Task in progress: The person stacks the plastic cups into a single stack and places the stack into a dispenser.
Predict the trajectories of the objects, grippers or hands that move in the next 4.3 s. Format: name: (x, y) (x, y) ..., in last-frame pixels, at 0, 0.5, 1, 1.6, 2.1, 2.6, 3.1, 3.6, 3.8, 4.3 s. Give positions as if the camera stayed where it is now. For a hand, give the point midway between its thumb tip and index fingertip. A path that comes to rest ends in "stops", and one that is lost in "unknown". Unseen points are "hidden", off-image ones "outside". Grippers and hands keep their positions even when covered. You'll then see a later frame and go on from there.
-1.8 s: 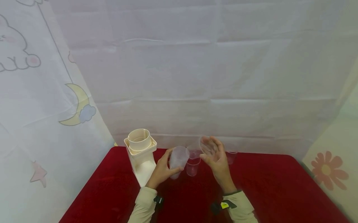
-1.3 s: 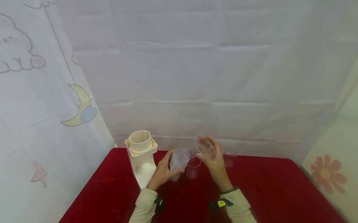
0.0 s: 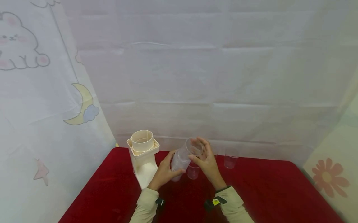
clear plastic cup: (191, 151) (189, 151) (188, 152) (186, 154) (182, 158) (182, 159) (182, 159) hidden hidden hidden
right hand: (198, 148) (196, 149) (195, 150) (193, 151) (189, 154) (189, 156) (191, 154) (196, 152) (198, 152) (202, 151)

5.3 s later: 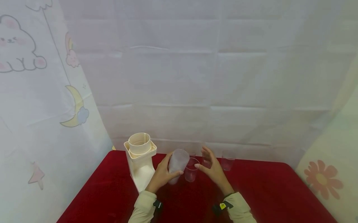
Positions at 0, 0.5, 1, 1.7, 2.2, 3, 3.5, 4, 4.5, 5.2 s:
clear plastic cup: (191, 170) (191, 170) (191, 170) (191, 170) (191, 169) (191, 169) (192, 168) (195, 167) (200, 165) (201, 164)
right hand: (203, 156) (203, 159) (202, 161) (200, 164) (198, 164) (195, 164) (196, 163) (200, 163) (206, 161) (208, 160)

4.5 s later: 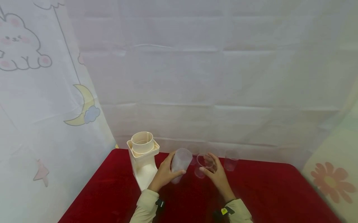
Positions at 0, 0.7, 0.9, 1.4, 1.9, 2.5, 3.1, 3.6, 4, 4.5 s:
clear plastic cup: (203, 165) (204, 164) (205, 164) (205, 162) (204, 161) (208, 159) (210, 156) (211, 154) (211, 153) (209, 152)
right hand: (209, 161) (211, 161) (212, 160) (211, 159) (211, 158) (214, 155) (217, 153) (218, 150) stops

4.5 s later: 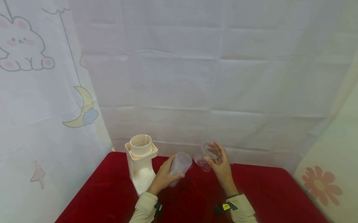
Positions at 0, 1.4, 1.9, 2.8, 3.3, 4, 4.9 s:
clear plastic cup: (206, 154) (199, 150) (196, 151) (193, 154) (192, 155) (191, 156) (186, 159)
right hand: (214, 151) (206, 149) (203, 149) (201, 151) (199, 152) (198, 153) (194, 156)

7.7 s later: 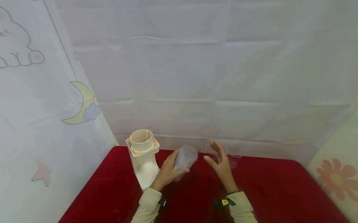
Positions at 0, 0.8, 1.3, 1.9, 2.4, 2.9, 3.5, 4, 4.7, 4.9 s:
right hand: (214, 150) (218, 150) (222, 149) (225, 149) (228, 149) (231, 148) (234, 147) (241, 147) (244, 147) (245, 147)

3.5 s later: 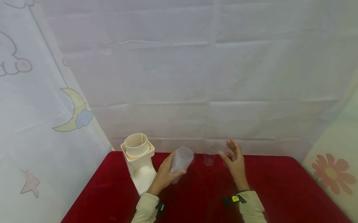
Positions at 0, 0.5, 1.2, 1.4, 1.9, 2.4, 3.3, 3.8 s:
right hand: (230, 147) (236, 147) (240, 147) (241, 147) (242, 148) (244, 149) (239, 150) (237, 150)

